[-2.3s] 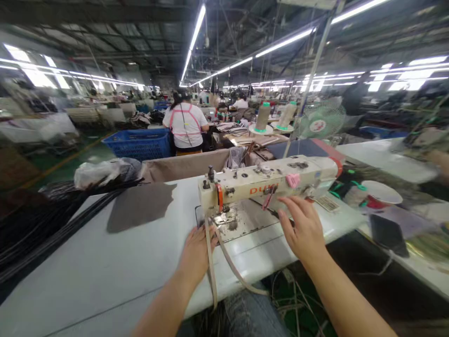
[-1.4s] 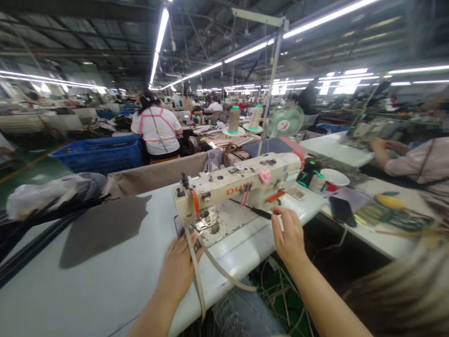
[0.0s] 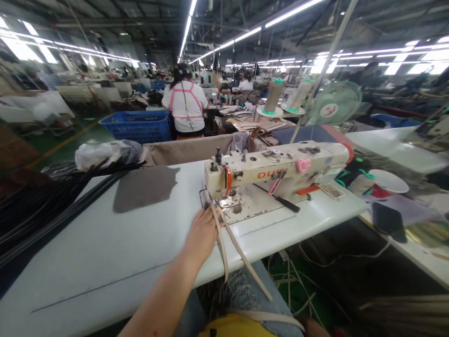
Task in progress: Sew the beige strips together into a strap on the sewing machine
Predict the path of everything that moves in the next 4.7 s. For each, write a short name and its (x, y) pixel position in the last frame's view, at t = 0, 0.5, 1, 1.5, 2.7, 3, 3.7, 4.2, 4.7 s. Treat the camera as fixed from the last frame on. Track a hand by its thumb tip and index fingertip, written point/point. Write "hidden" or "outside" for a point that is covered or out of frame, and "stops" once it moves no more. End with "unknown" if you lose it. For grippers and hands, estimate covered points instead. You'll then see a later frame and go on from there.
long beige strap: (221, 239) (218, 227) (218, 227) (197, 235) (212, 234) (223, 238) (218, 234) stops
beige strip: (270, 317) (267, 313) (265, 309) (247, 310) (275, 277) (248, 277) (246, 265) (253, 250) (243, 237)
beige strip: hidden hidden hidden hidden hidden hidden (255, 258) (261, 247) (254, 234)
left hand: (220, 222)/(223, 210) (223, 221)/(223, 211) (223, 221)/(223, 211) (198, 235)/(201, 212) (233, 259)/(232, 263) (240, 265)/(241, 266) (226, 241)/(228, 241) (216, 218)/(218, 215) (214, 221)/(222, 210)

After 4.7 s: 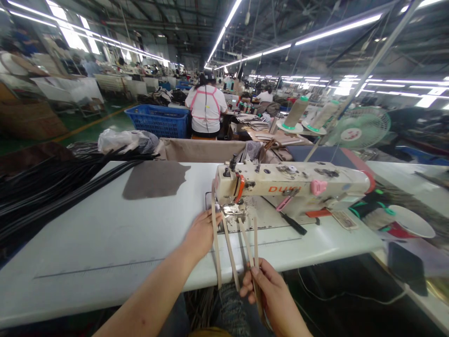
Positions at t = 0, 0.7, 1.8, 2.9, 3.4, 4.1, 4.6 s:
beige strip: (248, 251) (237, 248) (231, 247) (229, 245) (230, 247) stops
beige strip: (256, 249) (245, 245) (238, 243) (237, 243) (238, 250) stops
right hand: (250, 264)/(248, 269) (238, 257)/(239, 246) (231, 250)/(232, 240) (232, 254)/(229, 254) (234, 264)/(230, 264) (236, 268)/(229, 268) (236, 268)/(228, 269)

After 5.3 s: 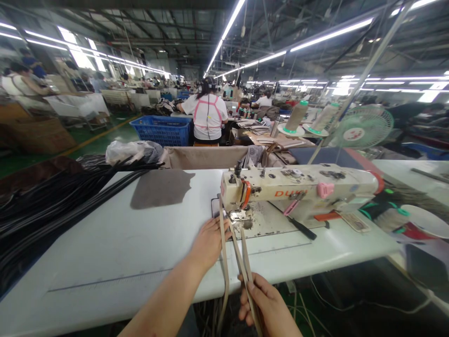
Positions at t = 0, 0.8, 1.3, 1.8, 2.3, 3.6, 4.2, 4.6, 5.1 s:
beige strip: (240, 259) (239, 261) (239, 261) (244, 261) (245, 264) (244, 272) (243, 272) (243, 273) (239, 263)
beige strip: (247, 262) (247, 265) (246, 264) (255, 260) (253, 263) (251, 280) (256, 266) (256, 270) (256, 274)
left hand: (230, 231)/(233, 223) (230, 232)/(232, 222) (230, 231)/(233, 222) (229, 235)/(232, 222) (237, 247)/(232, 221) (228, 231)/(231, 222) stops
right hand: (247, 278)/(239, 280) (246, 280)/(238, 279) (246, 279)/(239, 279) (254, 273)/(248, 276) (252, 275)/(246, 282) (256, 293)/(257, 315) (260, 282)/(257, 286) (257, 285)/(250, 273) (258, 288)/(253, 283)

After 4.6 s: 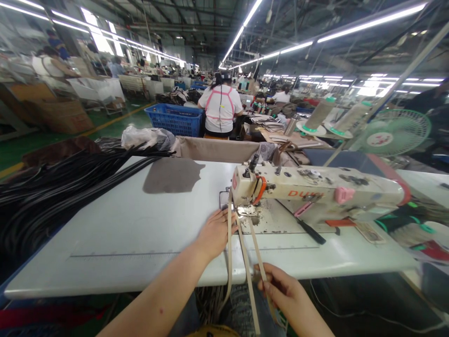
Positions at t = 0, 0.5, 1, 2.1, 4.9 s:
beige strip: (247, 267) (244, 256) (240, 236) hidden hidden
beige strip: (261, 266) (261, 269) (254, 271) (246, 249) (249, 259)
right hand: (261, 280)/(254, 268) (261, 283)/(257, 278) (258, 280)/(254, 283) (252, 256)/(246, 238) (336, 323)/(340, 316)

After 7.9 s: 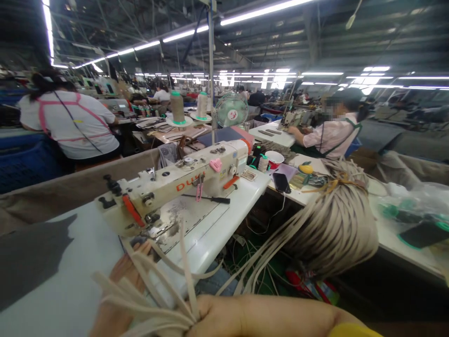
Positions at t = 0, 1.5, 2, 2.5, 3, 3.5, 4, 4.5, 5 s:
long beige strap: (144, 276) (152, 274) (152, 274) (152, 272) (153, 270) (152, 271) (152, 273) stops
beige strip: (184, 272) (177, 265) (178, 273) (180, 277) (172, 267) (163, 256) hidden hidden hidden
bunch of beige strips: hidden (204, 262) (202, 264) (197, 266) (196, 266) (195, 265) (193, 266) (187, 264) (180, 261)
left hand: (147, 259)/(156, 250) (153, 251)/(154, 239) stops

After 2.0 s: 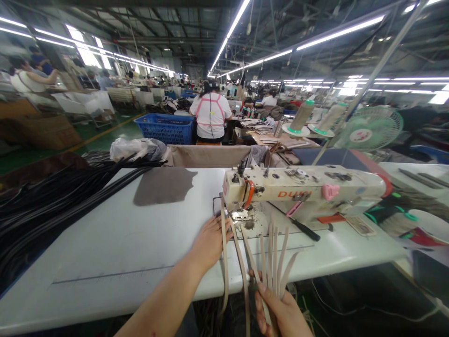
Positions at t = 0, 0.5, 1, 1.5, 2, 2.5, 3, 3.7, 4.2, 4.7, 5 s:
beige strip: (242, 267) (243, 272) (239, 257) (236, 242) hidden hidden hidden hidden hidden hidden hidden
bunch of beige strips: (272, 283) (267, 280) (265, 279) (264, 277) (262, 276) (259, 269) (255, 261) (259, 272) (260, 279) (260, 284) (261, 285)
right hand: (259, 279)/(250, 276) (253, 277)/(249, 277) (252, 276)/(245, 273) (251, 274)/(246, 272) (250, 274)/(244, 271) (246, 267)/(240, 267) (242, 257)/(242, 270) (248, 268)/(239, 272) (250, 280)/(238, 282) (250, 281)/(240, 285) (249, 283)/(240, 286)

